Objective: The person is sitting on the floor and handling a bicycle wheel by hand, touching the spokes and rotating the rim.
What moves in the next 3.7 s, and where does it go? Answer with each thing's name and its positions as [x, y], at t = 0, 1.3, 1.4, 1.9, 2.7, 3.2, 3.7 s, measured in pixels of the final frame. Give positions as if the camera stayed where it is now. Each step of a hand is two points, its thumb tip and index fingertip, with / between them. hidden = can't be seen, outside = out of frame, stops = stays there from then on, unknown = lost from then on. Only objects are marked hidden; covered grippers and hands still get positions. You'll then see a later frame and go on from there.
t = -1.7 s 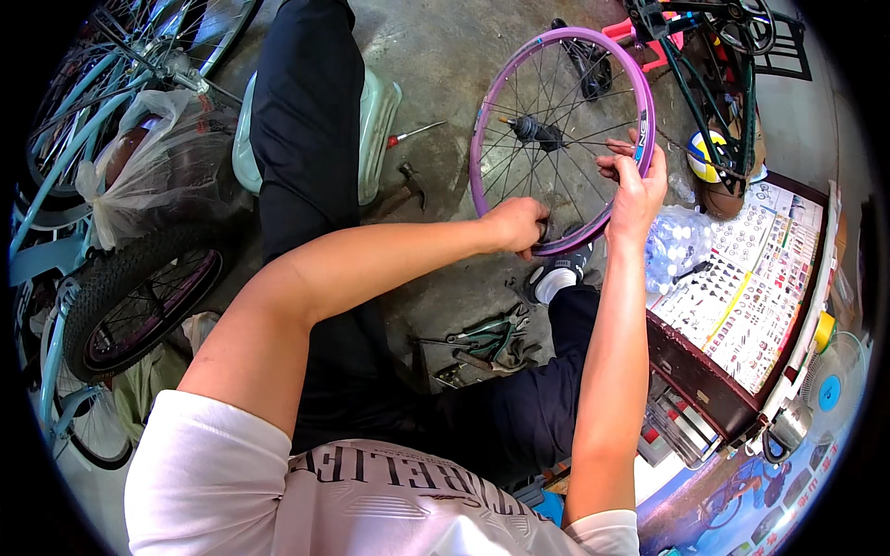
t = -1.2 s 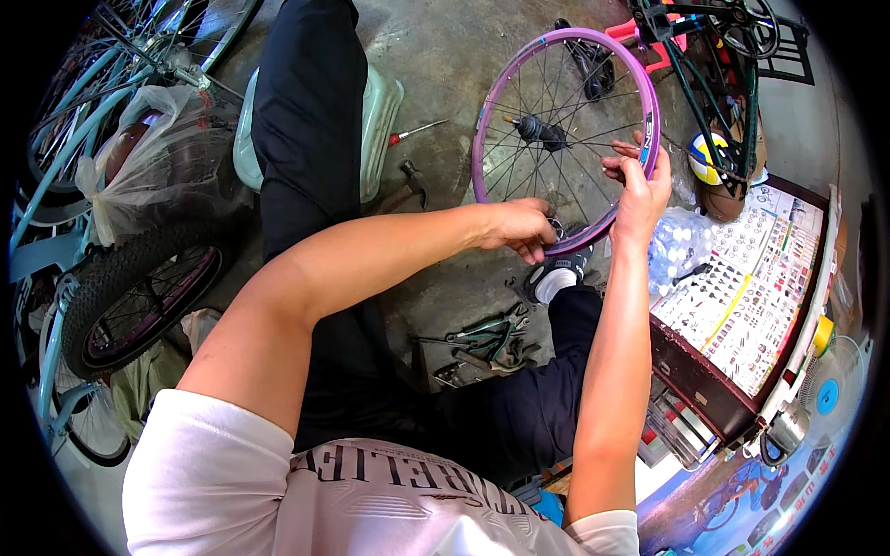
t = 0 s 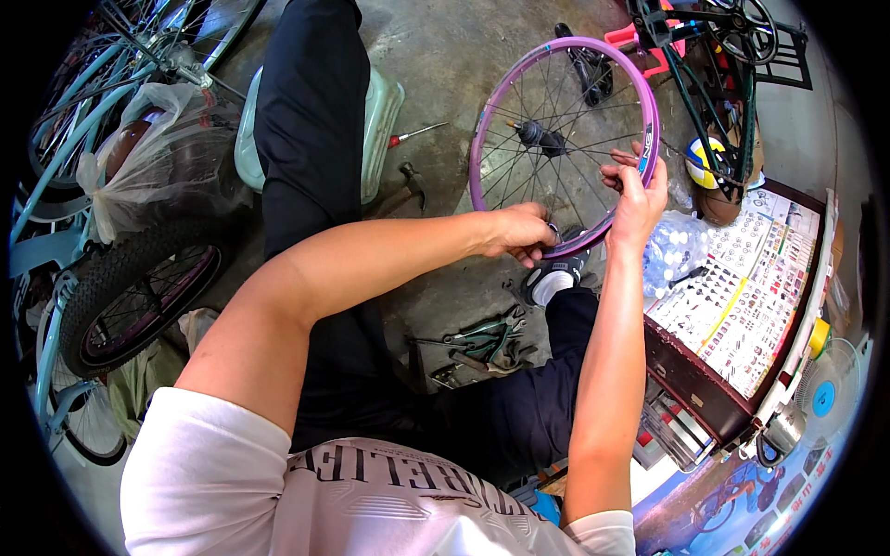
round metal spoke wrench: [552, 234] [552, 227] [552, 228] [550, 227] [543, 224] [525, 226] [525, 224]
left hand: [556, 241]/[554, 237] [553, 240]/[555, 231] [553, 238]/[557, 231] [560, 235]/[555, 232] [532, 223]/[533, 214] [512, 219]/[520, 211] [516, 218]/[524, 208]
right hand: [627, 164]/[634, 143] [622, 155]/[629, 128] [622, 157]/[627, 131] [623, 156]/[629, 131] [622, 152]/[627, 126] [621, 142]/[627, 117] [621, 141]/[627, 117]

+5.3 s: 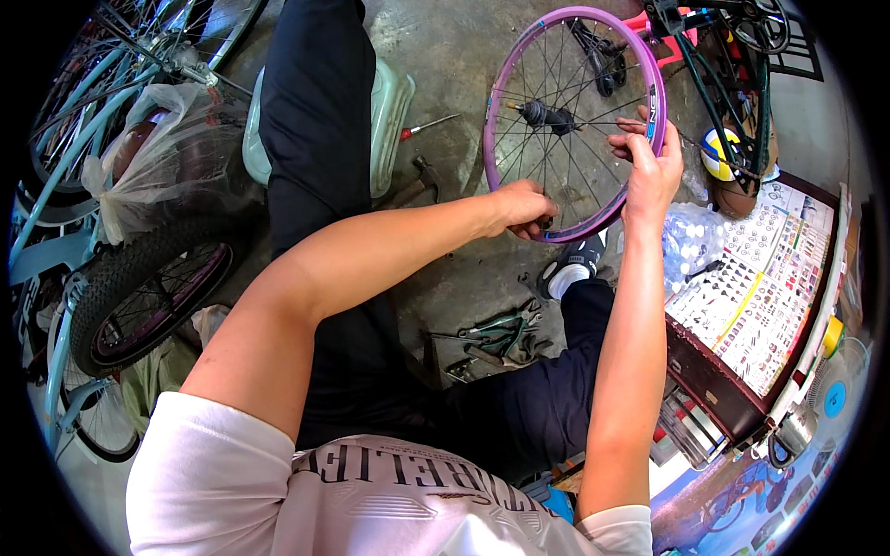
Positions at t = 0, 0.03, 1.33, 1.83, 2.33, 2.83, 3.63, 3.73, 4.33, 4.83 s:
round metal spoke wrench: [544, 221] [544, 221] [548, 222] [550, 228] [552, 224] [555, 232] [568, 228] [567, 227] [560, 223] [554, 219]
left hand: [556, 213]/[549, 218] [556, 213]/[549, 218] [538, 224]/[544, 213] [537, 225]/[545, 217] [545, 223]/[541, 216] [560, 227]/[548, 220] [570, 233]/[543, 202] [567, 231]/[540, 201] [558, 221]/[549, 202] [542, 216]/[542, 204]
right hand: [634, 132]/[640, 108] [633, 131]/[639, 108] [634, 174]/[645, 153] [628, 177]/[639, 154] [631, 175]/[642, 153] [628, 176]/[640, 151] [629, 168]/[639, 146] [630, 165]/[641, 145] [634, 161]/[644, 143] [636, 161]/[647, 143]

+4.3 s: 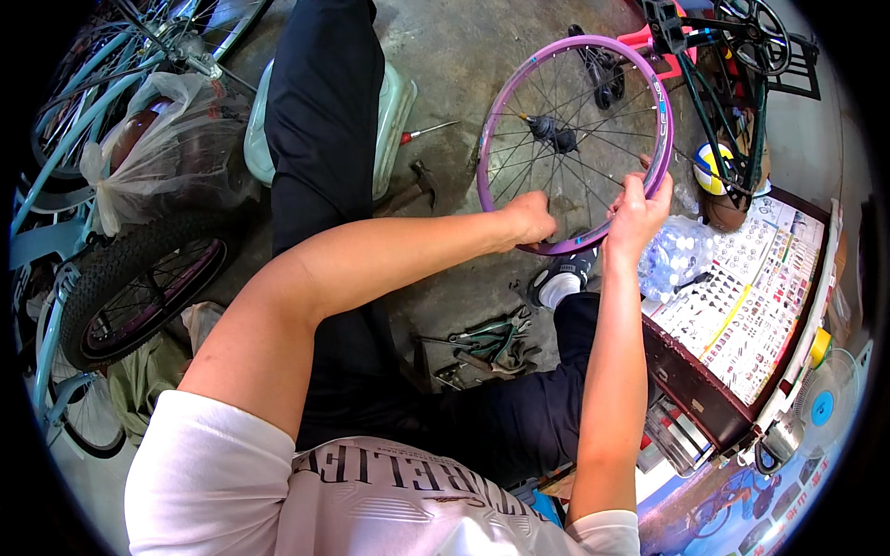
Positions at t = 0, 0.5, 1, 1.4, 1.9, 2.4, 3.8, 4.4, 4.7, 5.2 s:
round metal spoke wrench: [555, 232] [549, 228] [547, 231] [546, 232] [539, 227] [548, 233] [555, 229] [557, 223] [553, 226] [520, 211]
left hand: [553, 231]/[545, 211] [538, 225]/[538, 213] [542, 220]/[547, 214] [557, 226]/[546, 209] [529, 232]/[538, 214] [547, 226]/[547, 221] [559, 233]/[556, 221] [568, 230]/[561, 231] [556, 229]/[552, 229] [510, 210]/[521, 205]

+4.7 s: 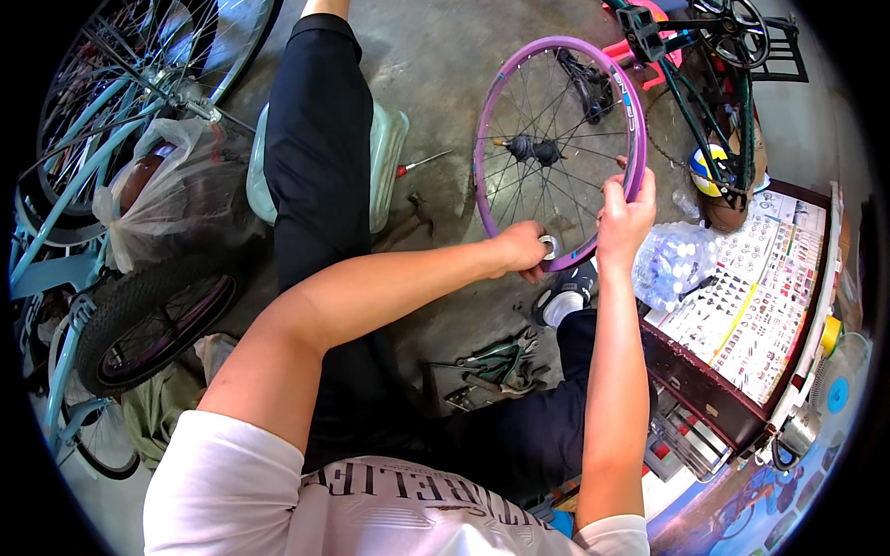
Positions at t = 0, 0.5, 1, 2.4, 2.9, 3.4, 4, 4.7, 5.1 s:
round metal spoke wrench: [548, 247] [515, 236] [525, 245] [529, 246] [517, 250] [521, 239] stops
left hand: [551, 250]/[547, 250] [505, 236]/[516, 229] [515, 242]/[524, 233] [542, 235]/[539, 242] [527, 230]/[526, 224] [515, 235]/[517, 226] [540, 227]/[533, 220] [530, 227]/[528, 226] [542, 227]/[537, 223]
right hand: [613, 182]/[619, 163] [620, 181]/[624, 163] [619, 177]/[624, 161] [620, 179]/[623, 166] [623, 175]/[629, 161] [621, 167]/[624, 155] stops

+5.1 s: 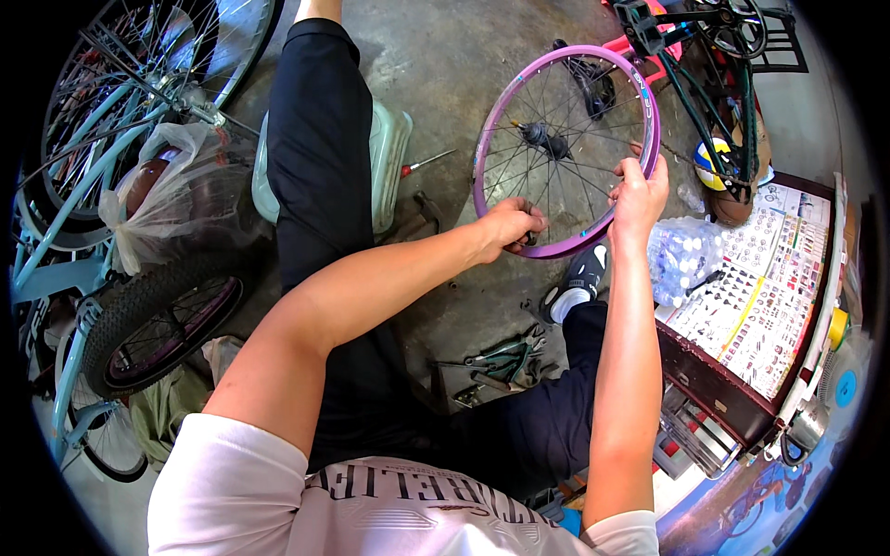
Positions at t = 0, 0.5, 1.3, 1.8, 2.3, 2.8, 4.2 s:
round metal spoke wrench: [530, 236] [528, 233] [534, 232] [533, 237] [533, 231] [516, 216] [529, 231]
left hand: [547, 224]/[543, 219] [525, 231]/[525, 227] [535, 231]/[531, 229] [539, 229]/[540, 230] [536, 230]/[533, 231] [509, 218]/[512, 209] [525, 227]/[526, 219]

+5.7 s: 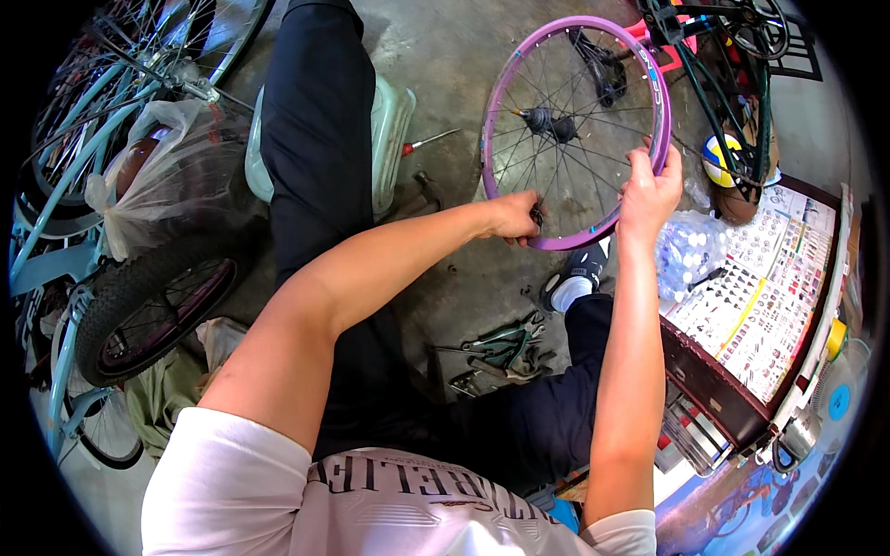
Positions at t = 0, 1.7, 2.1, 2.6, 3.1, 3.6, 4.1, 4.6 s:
purple bicycle wheel: [573, 132] [590, 145] stops
round metal spoke wrench: [535, 215] [544, 224] [546, 222] [550, 221] [547, 225] [550, 227] [549, 226] [529, 206]
left hand: [539, 234]/[541, 216] [533, 222]/[544, 214] [547, 234]/[551, 220] [554, 238]/[558, 226] [538, 227]/[550, 223] [535, 229]/[551, 216] [536, 223]/[551, 214] [528, 214]/[528, 199]

